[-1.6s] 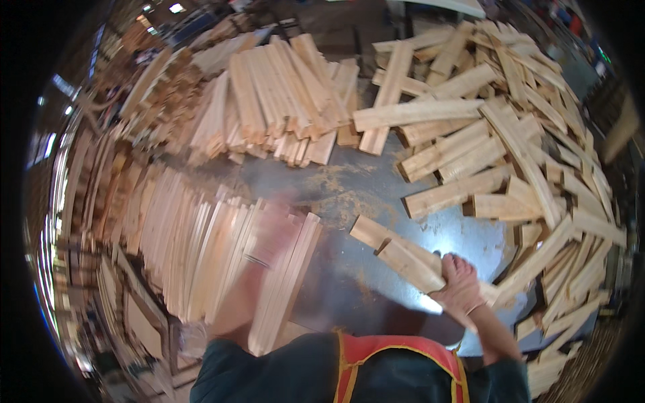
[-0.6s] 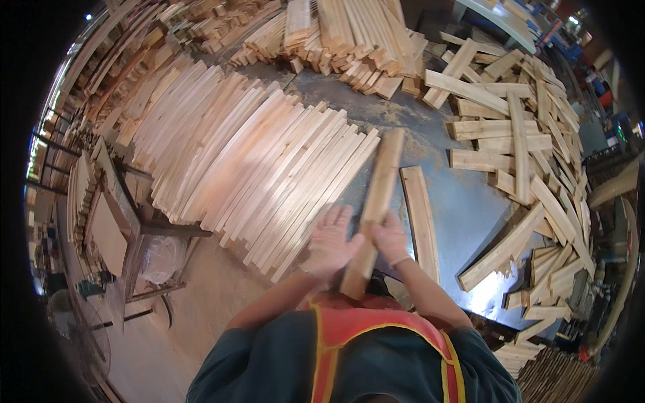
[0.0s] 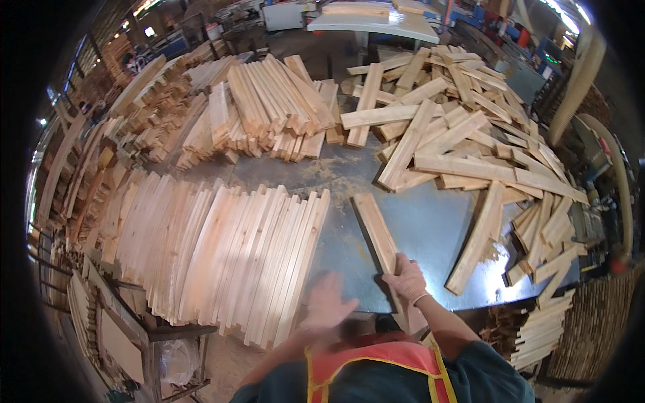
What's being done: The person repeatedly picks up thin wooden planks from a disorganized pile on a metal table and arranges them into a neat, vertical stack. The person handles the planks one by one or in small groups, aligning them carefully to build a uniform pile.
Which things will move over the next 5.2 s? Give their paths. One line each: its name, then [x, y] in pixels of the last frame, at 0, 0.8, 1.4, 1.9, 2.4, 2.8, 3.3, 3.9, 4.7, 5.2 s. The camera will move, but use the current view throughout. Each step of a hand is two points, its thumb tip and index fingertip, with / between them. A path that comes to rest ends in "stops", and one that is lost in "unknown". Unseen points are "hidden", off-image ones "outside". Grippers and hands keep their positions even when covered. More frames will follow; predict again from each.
thin wooden plank: [387, 257] [387, 198] [327, 258] [327, 258] [327, 258] hidden hidden hidden hidden hidden
thin wooden plank: hidden hidden [492, 211] [487, 212] [448, 251] [355, 257] [324, 260] stops
knotty yellowish wooden plank: hidden hidden [474, 190] [474, 190] [454, 202] [449, 225] [286, 285] [172, 245] [171, 255] [171, 255]
thin wooden plank: [477, 237] [477, 237] [477, 237] [477, 237] [477, 237] [477, 237] [477, 237] [443, 264] [416, 235] [372, 249]
thin wooden plank: hidden hidden hidden hidden hidden hidden hidden hidden [448, 223] [400, 265]
left hand: [351, 299]/[336, 273] [303, 299]/[298, 283] [310, 300]/[304, 278] [383, 291]/[378, 263] [417, 280]/[417, 255] [342, 311]/[335, 291] [278, 299]/[272, 289] [169, 277]/[162, 266] [421, 302]/[411, 273] [366, 308]/[358, 287]
right hand: [383, 277]/[399, 257] [414, 229]/[409, 213] [343, 291]/[345, 282] [446, 249]/[439, 229] [461, 219]/[458, 193] [447, 222]/[451, 206] [332, 276]/[315, 260] [406, 291]/[405, 274] [459, 219]/[467, 217] [403, 263]/[403, 256]

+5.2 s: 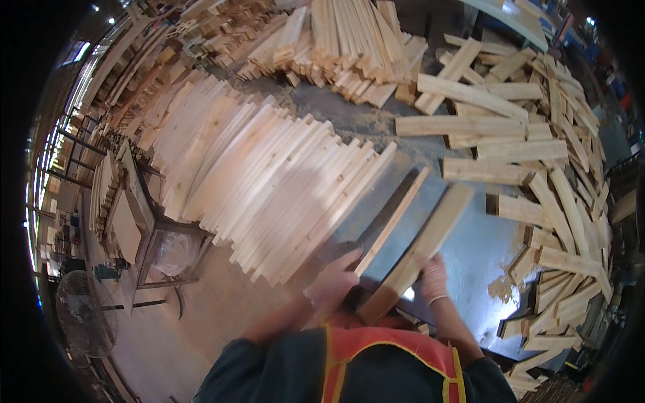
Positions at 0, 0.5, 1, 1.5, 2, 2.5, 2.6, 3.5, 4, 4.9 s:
thin wooden plank: [391, 224] [350, 200] hidden hidden hidden hidden hidden hidden hidden hidden
thin wooden plank: [418, 252] [354, 215] [337, 226] [337, 226] hidden hidden hidden hidden hidden hidden
thin wooden plank: [489, 171] [489, 171] [485, 176] [418, 227] [360, 213] [345, 230] [345, 230] [345, 230] hidden hidden
thin wooden plank: [522, 211] [522, 211] [522, 211] [522, 211] [522, 211] [527, 214] [523, 215] [501, 227] [374, 236] [358, 230]
thin wooden plank: hidden [584, 258] [584, 258] [584, 258] [584, 258] [584, 258] [584, 258] [506, 274] [424, 255] [357, 237]
left hand: [357, 279]/[362, 254] [328, 256]/[327, 230] [323, 253]/[328, 236] [388, 281]/[383, 251] [349, 282]/[340, 256] [356, 283]/[361, 252] [376, 286]/[384, 253] [445, 250]/[457, 222] [349, 311]/[356, 286] [427, 295]/[430, 265]
right hand: [418, 253]/[422, 245] [394, 219]/[394, 214] [454, 187]/[453, 172] [440, 260]/[445, 236] [348, 237]/[358, 222] [499, 213]/[502, 201] [502, 214]/[503, 203] [510, 278]/[514, 264] [420, 262]/[427, 253] [507, 270]/[526, 253]

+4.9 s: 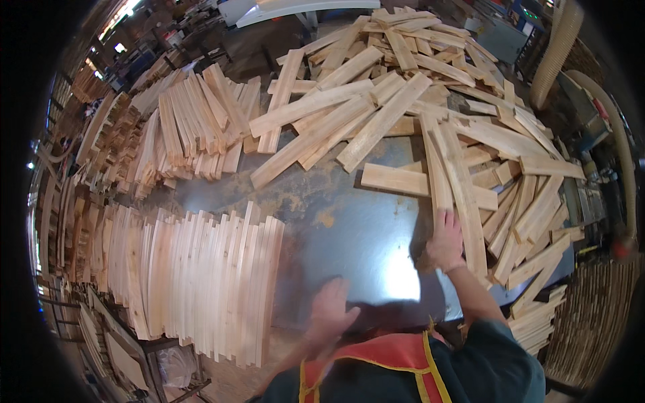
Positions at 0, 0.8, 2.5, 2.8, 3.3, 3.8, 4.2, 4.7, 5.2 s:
thin wooden plank: [439, 186] [393, 231] [276, 278] hidden hidden hidden hidden hidden hidden
thin wooden plank: hidden hidden [294, 264] [299, 266] [272, 276] hidden hidden hidden hidden
thin wooden plank: hidden hidden [349, 263] [326, 283] [282, 281] [285, 288] [285, 288] hidden hidden
thin wooden plank: [423, 185] [423, 185] [423, 185] [423, 185] [423, 185] [354, 248] [333, 259] [290, 283] [290, 283]
thin wooden plank: hidden hidden hidden hidden [452, 162] [452, 162] [393, 160] [319, 291] [301, 292]
left hand: [357, 308]/[344, 281] [353, 292]/[351, 284] [299, 322]/[289, 298] [299, 321]/[290, 298] [285, 318]/[272, 299] [361, 290]/[359, 276] [338, 303]/[327, 292] [315, 320]/[296, 297] [299, 325]/[285, 302]
right hand: [432, 239]/[442, 212] [400, 234]/[410, 210] [352, 249]/[360, 237] [319, 285]/[327, 257] [335, 251]/[338, 234] [367, 213]/[372, 195] [413, 186]/[418, 154] [320, 280]/[330, 285] [476, 246]/[497, 234]

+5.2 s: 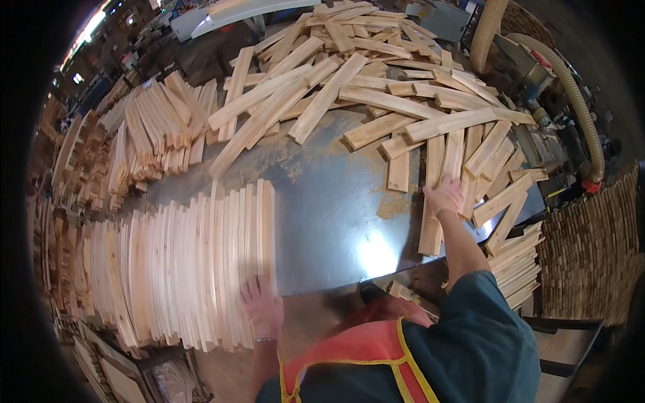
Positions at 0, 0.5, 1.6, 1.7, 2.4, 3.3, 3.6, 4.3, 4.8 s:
thin wooden plank: [451, 173] [404, 196] [273, 265] [273, 265] hidden hidden hidden hidden hidden
thin wooden plank: [432, 199] [432, 199] [255, 307] [236, 323] hidden hidden hidden hidden hidden
bundle of wooden planks: hidden hidden [246, 275] [248, 280] [276, 266] [210, 130] [259, 267] [247, 264] [127, 275]
left hand: [277, 299]/[259, 276] [375, 260]/[357, 233] [271, 321]/[257, 318] [233, 338]/[213, 343] [243, 272]/[239, 278] [197, 226]/[148, 198] [223, 284]/[217, 265] [238, 274]/[234, 275] [98, 257]/[98, 246]
right hand: [430, 189]/[448, 175] [403, 189]/[402, 169] [296, 250]/[303, 249] [291, 259]/[291, 255] [300, 227]/[304, 212] [291, 166]/[304, 127] [309, 263]/[314, 246] [293, 253]/[306, 258] [156, 237]/[162, 241]

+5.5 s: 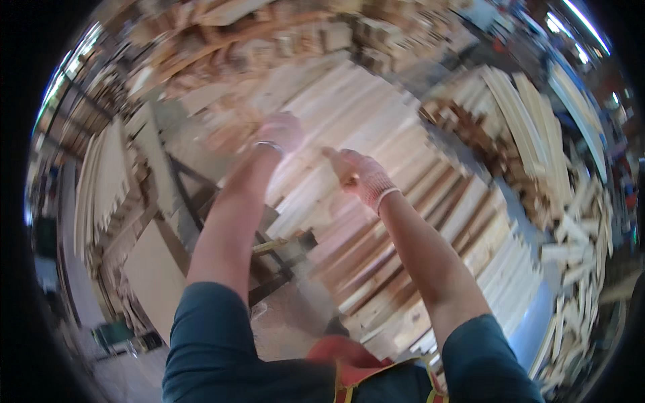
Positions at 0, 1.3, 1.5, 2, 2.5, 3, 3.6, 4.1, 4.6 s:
knotty yellowish wooden plank: hidden [419, 217] [328, 133] [295, 146] stops
bundle of wooden planks: [322, 131] [330, 143] stops
small bundle of wooden planks: hidden [428, 259] [428, 259] [428, 259] [427, 252] [381, 202] [411, 221] stops
left hand: [295, 134]/[287, 133] [402, 253]/[397, 195] [317, 173]/[311, 127] [388, 225]/[368, 194] [418, 248]/[396, 214] [355, 190]/[342, 156] [370, 317]/[352, 308] [419, 350]/[415, 348] [459, 314]/[452, 285]
right hand: [343, 154]/[338, 157] [444, 282]/[443, 282] [440, 287]/[448, 282] [449, 281]/[453, 290] [446, 278]/[448, 296] [441, 271]/[439, 253] [496, 326]/[495, 315] [512, 318]/[509, 310] [509, 316]/[507, 312]

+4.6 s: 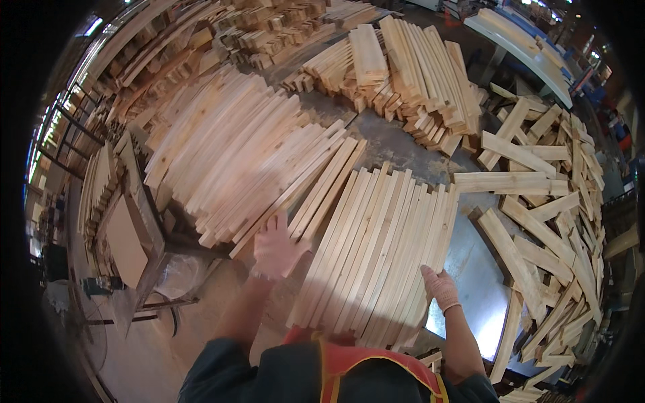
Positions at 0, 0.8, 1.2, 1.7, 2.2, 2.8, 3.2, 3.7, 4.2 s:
wide bundle of wooden planks: [378, 252] [378, 247] [403, 156] [404, 62] [411, 56] stops
thin wooden plank: hidden hidden hidden hidden hidden [488, 223] [433, 239] [339, 215] [298, 199]
thin wooden plank: [509, 183] [509, 183] [509, 183] [509, 183] [509, 183] [509, 183] [509, 183] [509, 183] [456, 166]
left hand: [306, 248]/[284, 212] [321, 263]/[316, 232] [352, 133]/[355, 94] [408, 15]/[395, 12] [420, 39]/[426, 25] [376, 207]/[393, 180] [377, 243]/[386, 217] [288, 260]/[290, 234] [297, 219]/[290, 196]
right hand: [422, 269]/[430, 269] [426, 273]/[427, 267] [458, 221]/[458, 216] [430, 74]/[426, 83] [412, 80]/[409, 86] [491, 221]/[494, 200] [421, 237]/[429, 212] [320, 214]/[328, 222] [425, 171]/[437, 160]

